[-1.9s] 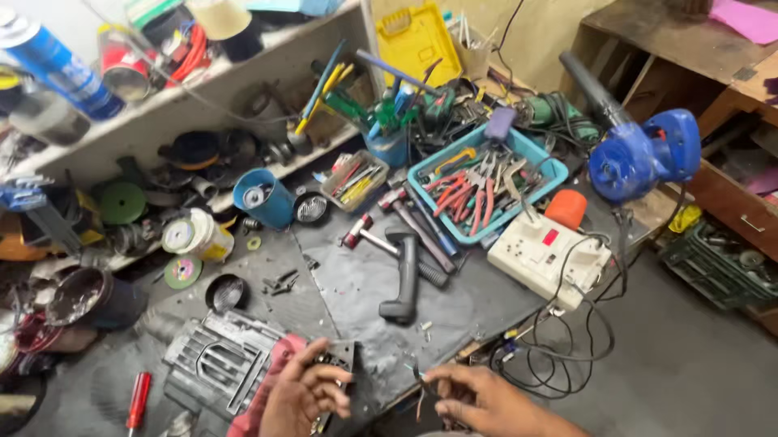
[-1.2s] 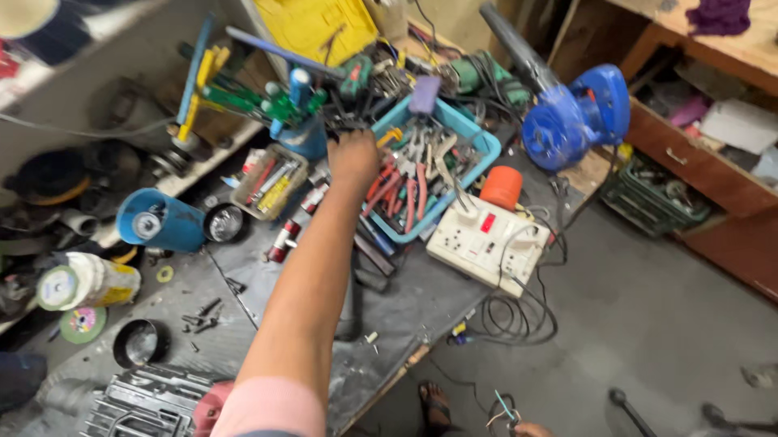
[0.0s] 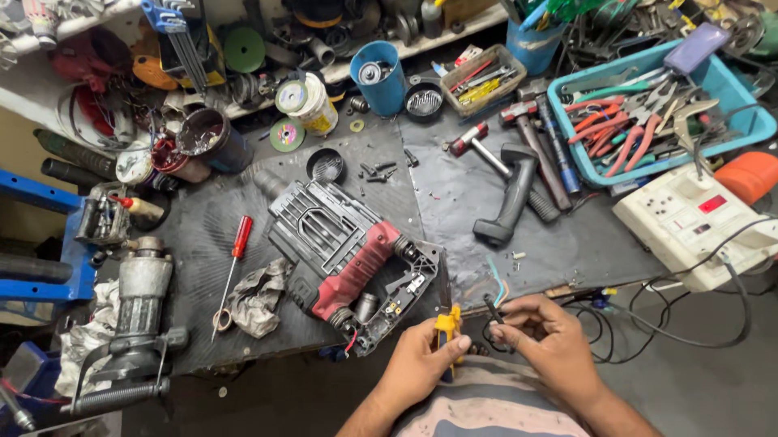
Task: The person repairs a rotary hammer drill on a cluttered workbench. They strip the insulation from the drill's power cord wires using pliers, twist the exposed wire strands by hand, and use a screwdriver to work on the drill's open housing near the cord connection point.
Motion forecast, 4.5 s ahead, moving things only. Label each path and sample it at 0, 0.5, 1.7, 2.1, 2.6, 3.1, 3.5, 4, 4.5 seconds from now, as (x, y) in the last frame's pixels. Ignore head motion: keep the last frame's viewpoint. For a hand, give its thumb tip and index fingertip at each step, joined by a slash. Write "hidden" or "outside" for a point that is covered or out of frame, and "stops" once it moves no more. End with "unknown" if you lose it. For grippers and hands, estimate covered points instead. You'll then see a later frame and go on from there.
yellow-handled long-nose pliers: (447, 320) (455, 341) (463, 356) (462, 359) (464, 360) (470, 368) (462, 377) (450, 385) (458, 362)
black power cord with blue and brown wires: (496, 316) (493, 340) (490, 344) (484, 352) (489, 346) (486, 355) (483, 365) (478, 367) (488, 349)
left hand: (467, 341)/(460, 344) (461, 350)/(457, 333) (474, 353)/(454, 342) (479, 364)/(472, 354) (481, 369)/(475, 347) (456, 372)/(451, 321) (456, 369)/(449, 328) (462, 375)/(451, 362) (458, 369)/(453, 334)
right hand: (500, 329)/(505, 306) (499, 369)/(505, 360) (489, 377)/(501, 371) (489, 369)/(495, 368) (496, 361)/(501, 352) (502, 376)/(511, 363) (501, 386)/(508, 375) (496, 385)/(502, 371) (504, 358)/(496, 356)

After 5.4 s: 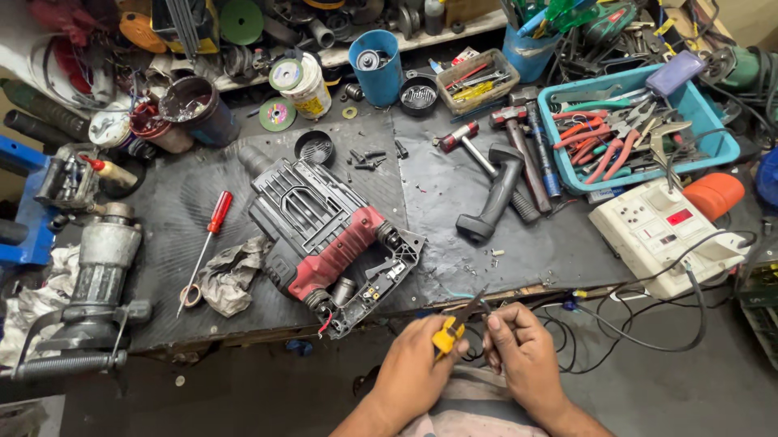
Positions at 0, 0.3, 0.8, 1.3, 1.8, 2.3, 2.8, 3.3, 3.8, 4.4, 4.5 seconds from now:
yellow-handled long-nose pliers: (449, 333) (452, 316) (455, 327) (453, 330) (456, 331) (456, 323) (441, 334) (399, 320) (354, 359) (312, 380) (320, 389)
black power cord with blue and brown wires: (484, 311) (474, 315) (474, 321) (471, 325) (478, 325) (478, 322) (465, 329) (462, 329) (389, 352) (374, 351) (372, 347)
left hand: (464, 346)/(450, 328) (456, 334)/(445, 302) (443, 348)/(440, 292) (439, 347)/(434, 292) (440, 343)/(437, 296) (432, 331)/(436, 296) (444, 342)/(434, 318) (429, 333)/(429, 324) (383, 350)/(370, 344) (331, 392)/(324, 379) (332, 404)/(329, 389)
right hand: (494, 319)/(492, 327) (481, 331)/(478, 334) (484, 341)/(481, 338) (485, 349)/(481, 345) (481, 348)/(480, 342) (476, 342)/(475, 340) (467, 346)/(469, 343) (467, 340)/(463, 342) (397, 368)/(387, 355) (391, 348)/(393, 340) (387, 340)/(389, 333)

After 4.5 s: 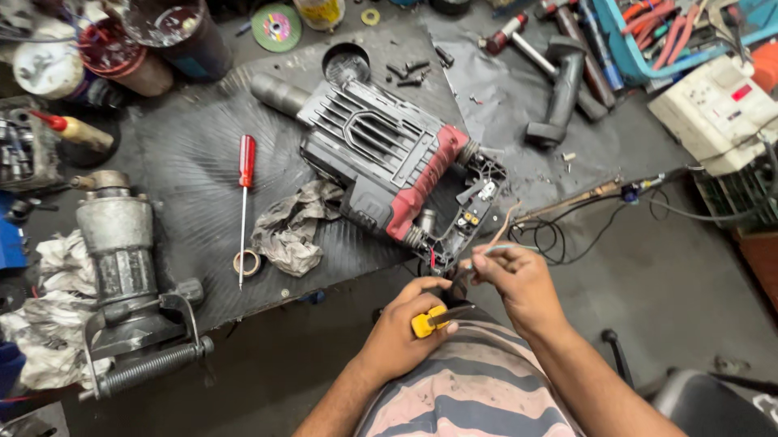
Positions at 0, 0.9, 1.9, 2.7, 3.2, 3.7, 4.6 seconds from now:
yellow-handled long-nose pliers: (432, 320) (419, 270) (412, 265) (295, 238) (480, 252) (523, 246) (523, 258)
black power cord with blue and brown wires: (468, 269) (465, 259) (444, 259) (510, 238) (514, 244) (534, 249) (543, 242)
left hand: (452, 330)/(439, 318) (427, 273)/(427, 255) (420, 271)/(418, 252) (330, 236)/(315, 230) (508, 260)/(511, 237) (526, 249)/(529, 220) (538, 268)/(517, 245)
right hand: (478, 260)/(474, 254) (441, 270)/(463, 265) (444, 262)/(451, 247) (520, 224)/(487, 229) (514, 246)/(500, 243) (536, 254)/(529, 254) (554, 240)/(550, 239)

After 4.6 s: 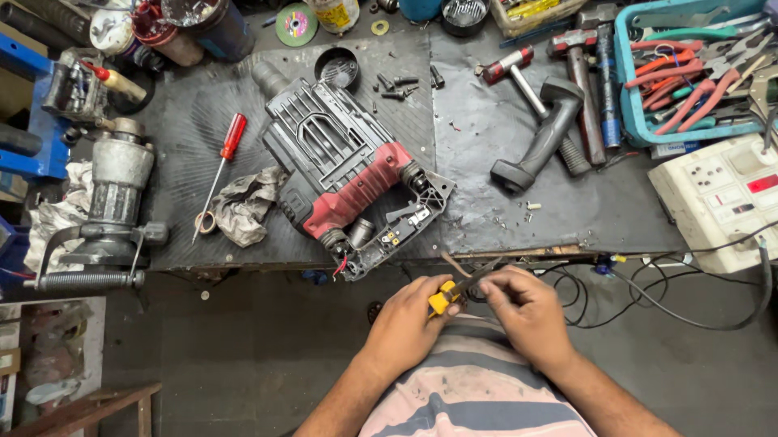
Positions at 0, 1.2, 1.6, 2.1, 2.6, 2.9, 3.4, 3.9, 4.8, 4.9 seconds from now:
yellow-handled long-nose pliers: (446, 295) (454, 281) (449, 269) (443, 272) (440, 273) (404, 312) (319, 310) (312, 301) (328, 298) (334, 300)
black power cord with blue and brown wires: (477, 285) (483, 274) (487, 272) (483, 276) (478, 276) (483, 293) (410, 282) (410, 278) (412, 284) (413, 285)
left hand: (456, 309)/(447, 280) (467, 290)/(453, 273) (462, 279)/(446, 265) (457, 282)/(440, 271) (453, 284)/(437, 270) (412, 322)/(406, 300) (343, 292)/(326, 279) (336, 280)/(326, 266) (348, 281)/(337, 275) (353, 282)/(346, 277)
right hand: (487, 287)/(486, 284) (490, 281)/(489, 276) (492, 281)/(491, 276) (489, 283)/(487, 276) (485, 285)/(484, 280) (490, 299)/(487, 298) (416, 286)/(416, 292) (419, 281)/(415, 286) (419, 286)/(418, 293) (422, 286)/(418, 293)

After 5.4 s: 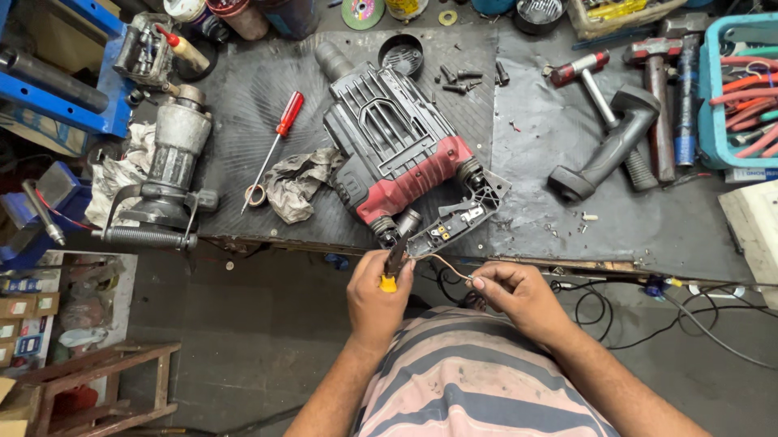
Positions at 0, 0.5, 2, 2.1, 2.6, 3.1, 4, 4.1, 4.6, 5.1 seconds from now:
yellow-handled long-nose pliers: (390, 278) (388, 272) (382, 260) (382, 261) (399, 256) (400, 254) (369, 267) (353, 275) (429, 261) (488, 273)
black power cord with blue and brown wires: (469, 279) (470, 279) (471, 277) (471, 276) (490, 248) (479, 226) (503, 252) (511, 258) (542, 264) (585, 277)
left hand: (410, 264)/(398, 257) (404, 259)/(397, 250) (403, 261)/(408, 250) (410, 265)/(409, 251) (420, 255)/(401, 255) (409, 254)/(399, 255) (399, 249)/(381, 231) (365, 241)/(356, 217) (436, 278)/(463, 248) (489, 297)/(487, 288)
right hand: (477, 284)/(472, 287) (478, 284)/(472, 288) (475, 279)/(469, 286) (476, 280)/(469, 284) (494, 248)/(494, 246) (479, 233)/(480, 226) (504, 254)/(501, 255) (514, 262)/(511, 263) (545, 272)/(544, 271) (590, 285)/(586, 282)

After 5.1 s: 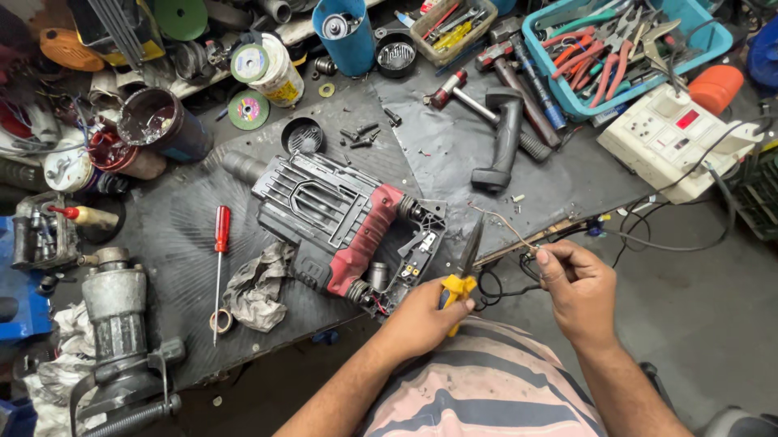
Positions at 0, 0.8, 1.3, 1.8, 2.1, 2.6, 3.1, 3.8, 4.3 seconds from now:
yellow-handled long-nose pliers: (459, 285) (479, 240) (476, 242) (473, 237) (483, 237) (485, 242) (479, 242) (477, 225) (466, 262)
black power cord with blue and brown wires: (534, 250) (513, 225) (509, 221) (511, 219) (513, 212) (510, 220) (512, 225) (549, 236) (502, 267)
left hand: (470, 306)/(465, 299) (490, 252)/(482, 246) (490, 254)/(480, 246) (484, 248)/(472, 241) (494, 248)/(485, 240) (497, 252)/(484, 239) (492, 247)/(475, 246) (497, 223)/(499, 220) (499, 274)/(483, 265)
right hand: (540, 255)/(537, 254) (518, 228)/(518, 225) (509, 220)/(507, 220) (510, 216)/(503, 220) (510, 207)/(501, 219) (510, 216)/(497, 227) (510, 222)/(490, 226) (550, 213)/(524, 215) (503, 261)/(497, 260)

